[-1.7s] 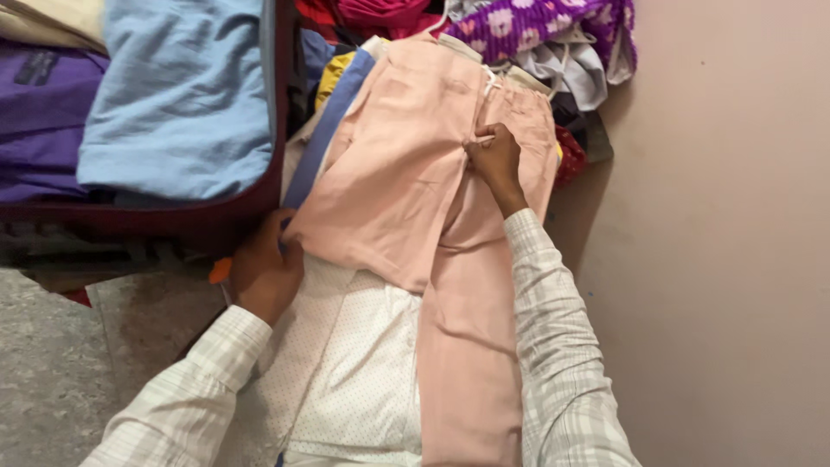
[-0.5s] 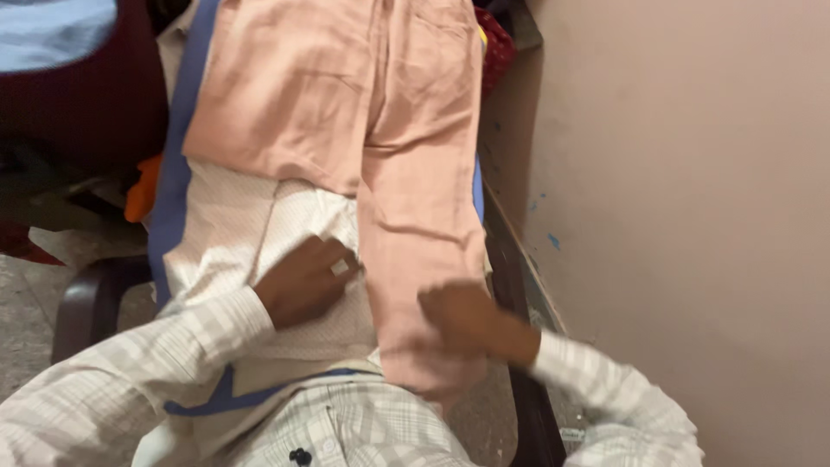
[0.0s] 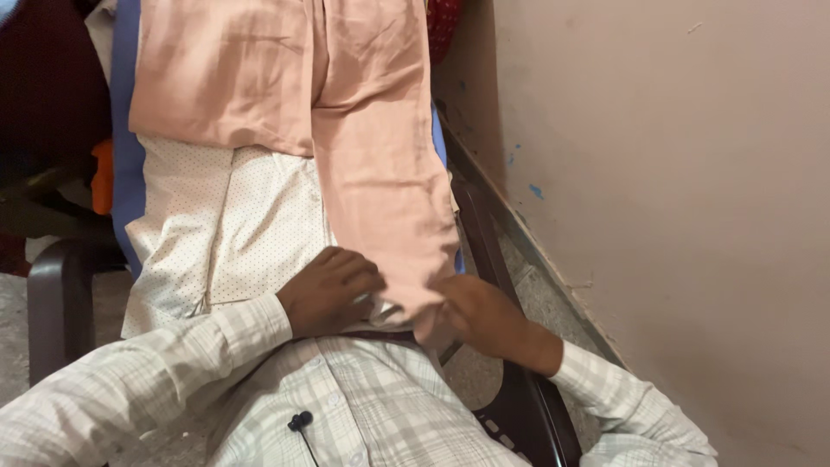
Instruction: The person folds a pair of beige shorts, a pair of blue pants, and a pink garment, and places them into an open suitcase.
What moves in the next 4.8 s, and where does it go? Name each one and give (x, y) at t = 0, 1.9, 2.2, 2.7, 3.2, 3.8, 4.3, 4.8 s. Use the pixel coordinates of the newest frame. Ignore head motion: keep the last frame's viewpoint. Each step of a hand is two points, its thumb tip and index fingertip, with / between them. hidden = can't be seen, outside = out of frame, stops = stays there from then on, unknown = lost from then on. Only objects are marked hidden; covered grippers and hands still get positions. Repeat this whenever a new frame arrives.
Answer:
peach-pink pants: (324, 97) (289, 28) (291, 38) (288, 45) (285, 43) (284, 41) (290, 52) (292, 54)
left hand: (370, 306)/(380, 285) (321, 108)/(321, 130) (322, 116)/(317, 118) (315, 127)/(312, 131) (314, 144)/(308, 144) (329, 147)/(321, 121) (430, 143)/(430, 135) (423, 117)/(429, 96)
right hand: (442, 306)/(432, 289) outside (425, 85)/(430, 95) (421, 112)/(423, 116) (441, 131)/(445, 139) (446, 134)/(446, 132) (450, 134)/(449, 135) (423, 22)/(424, 42)

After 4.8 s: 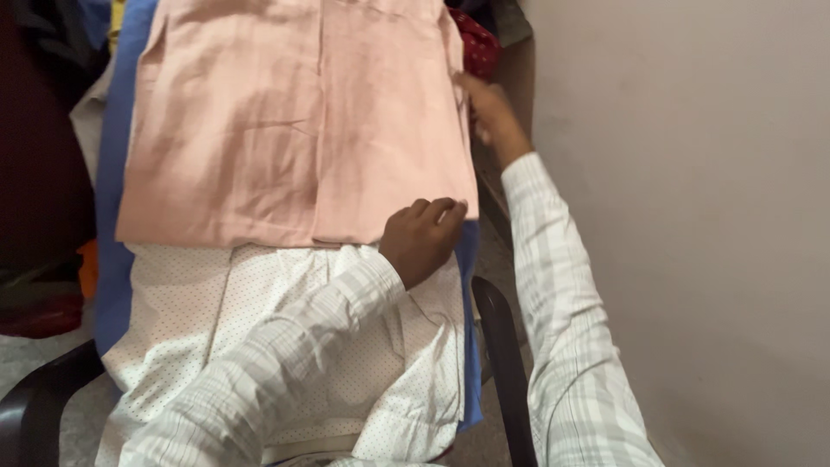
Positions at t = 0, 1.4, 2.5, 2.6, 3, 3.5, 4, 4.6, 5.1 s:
peach-pink pants: (305, 117) (200, 82) (261, 141) (266, 145) (298, 273) (308, 300) (320, 256) (281, 249) (278, 275)
left hand: (454, 226)/(463, 204) (154, 223)/(156, 218) (162, 236)/(170, 233) (165, 254)/(175, 249) (229, 413)/(233, 401) (350, 237)/(330, 233) (350, 123)/(334, 116) (376, 242)/(336, 208) (364, 301)/(363, 278)

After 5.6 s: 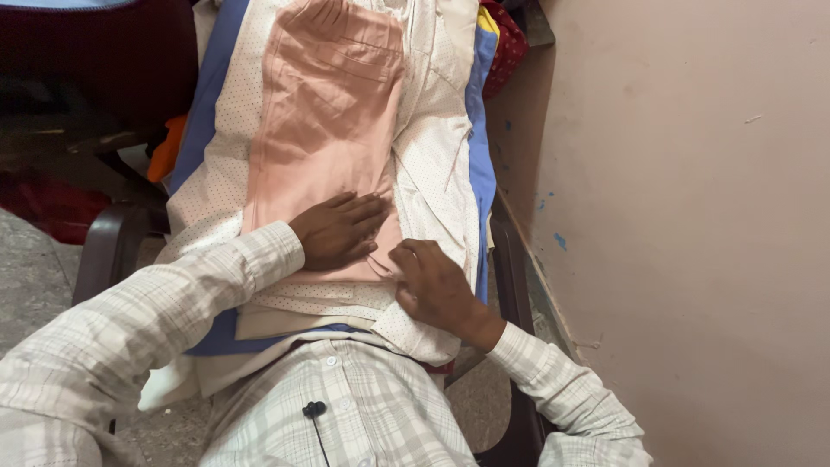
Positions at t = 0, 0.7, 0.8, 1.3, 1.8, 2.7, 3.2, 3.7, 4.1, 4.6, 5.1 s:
peach-pink pants: (324, 145) (324, 163) (322, 173) (322, 204) (328, 241) (336, 174) (338, 179) (340, 170) (339, 174) (351, 168) (353, 187)
left hand: (373, 248)/(385, 215) (380, 273)/(397, 243) (382, 278)/(397, 249) (302, 316)/(329, 275) (261, 322)/(289, 300) (291, 126)/(289, 117) (289, 123)/(278, 119) (334, 249)/(339, 182) (335, 264)/(339, 204) (287, 215)/(307, 193) (296, 152)/(294, 152)
right hand: (404, 284)/(395, 254) (395, 275)/(398, 223) (383, 287)/(387, 231) (401, 309)/(392, 281) (432, 340)/(423, 324) (399, 158)/(399, 149) (405, 166)/(401, 174) (388, 231)/(383, 198) (399, 246)/(382, 212) (411, 217)/(407, 204) (428, 188)/(418, 169)

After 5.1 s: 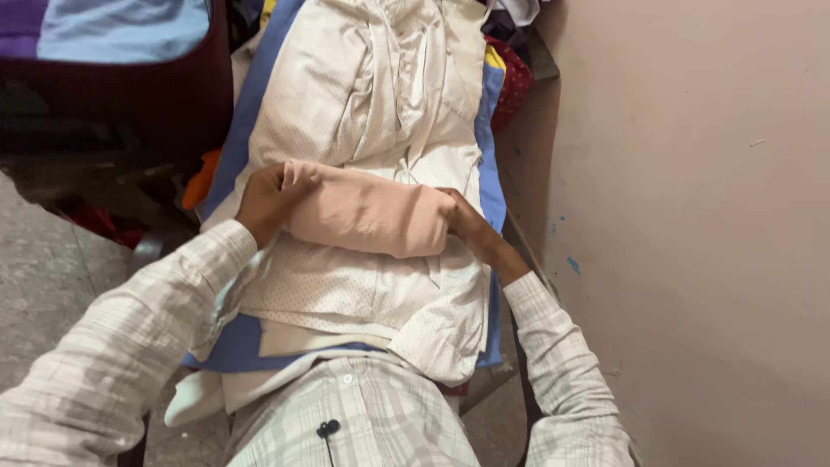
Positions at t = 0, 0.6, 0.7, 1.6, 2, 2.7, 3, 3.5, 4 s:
peach-pink pants: (367, 210) (372, 213) (371, 213) (371, 217) (364, 238) (367, 272) (369, 244) (375, 242) (360, 247)
left hand: (315, 179)/(313, 179) (322, 186)/(298, 185) (322, 187)/(297, 184) (326, 198)/(304, 162) (289, 284)/(294, 257) (299, 318)/(315, 298) (307, 210)/(314, 215) (323, 242)/(309, 198) (329, 235)/(341, 250)
right hand: (437, 209)/(428, 192) (424, 210)/(427, 209) (419, 210)/(418, 207) (425, 220)/(429, 197) (433, 296)/(422, 257) (439, 316)/(426, 290) (438, 247)/(431, 229) (426, 246)/(434, 236) (395, 270)/(397, 253)

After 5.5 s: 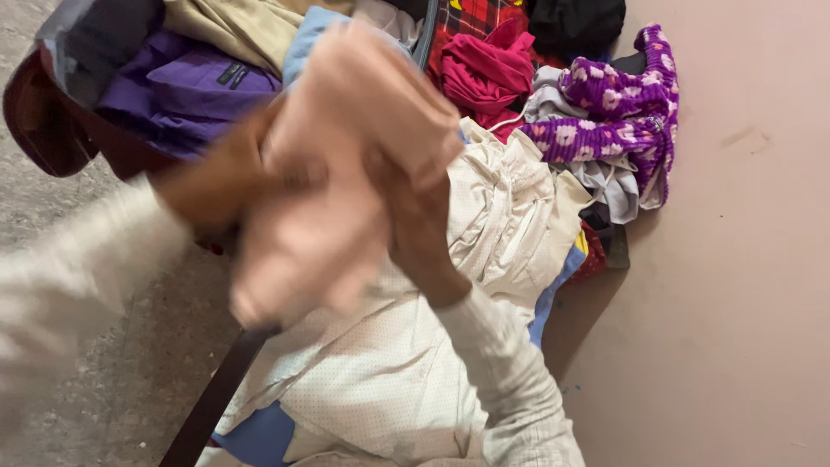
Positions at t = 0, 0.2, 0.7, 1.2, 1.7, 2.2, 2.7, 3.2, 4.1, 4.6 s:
peach-pink pants: (344, 175) (318, 72) (356, 39) (377, 22) (325, 3) outside hidden hidden hidden hidden
left hand: (327, 183)/(305, 94) (330, 25)/outside unknown
right hand: (378, 171)/(388, 134) (346, 137)/(372, 112) (307, 187)/(317, 181) (305, 181)/(314, 181) (307, 182)/(316, 180) (302, 181)/(310, 175) (381, 303)/(393, 275) outside/(430, 456) outside (486, 452)/(533, 439)

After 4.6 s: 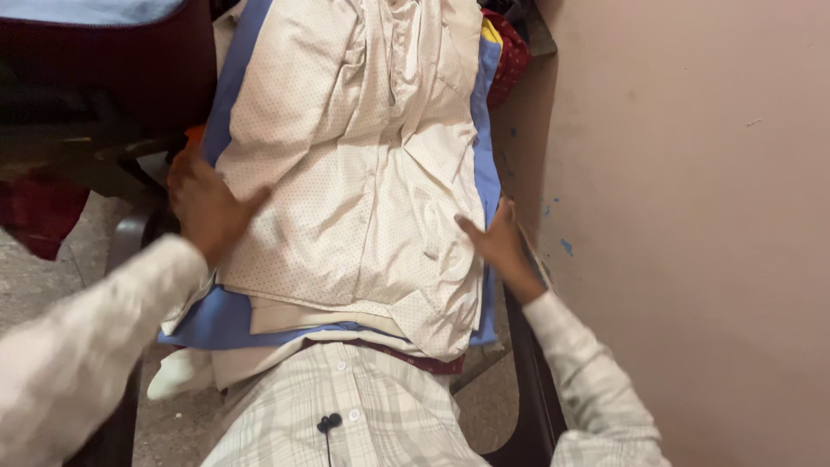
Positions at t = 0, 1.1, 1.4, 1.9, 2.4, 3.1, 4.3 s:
left hand: (271, 191)/(211, 152) (270, 201)/(236, 224) (260, 201)/(202, 213) (341, 297)/(349, 267) (367, 255)/(345, 225) (319, 199)/(317, 203) (328, 218)/(326, 206)
right hand: (456, 215)/(498, 191) (460, 267)/(463, 281) (462, 272)/(458, 284) (387, 296)/(392, 267) (384, 268)/(387, 260) (355, 230)/(353, 223) (369, 216)/(369, 223)

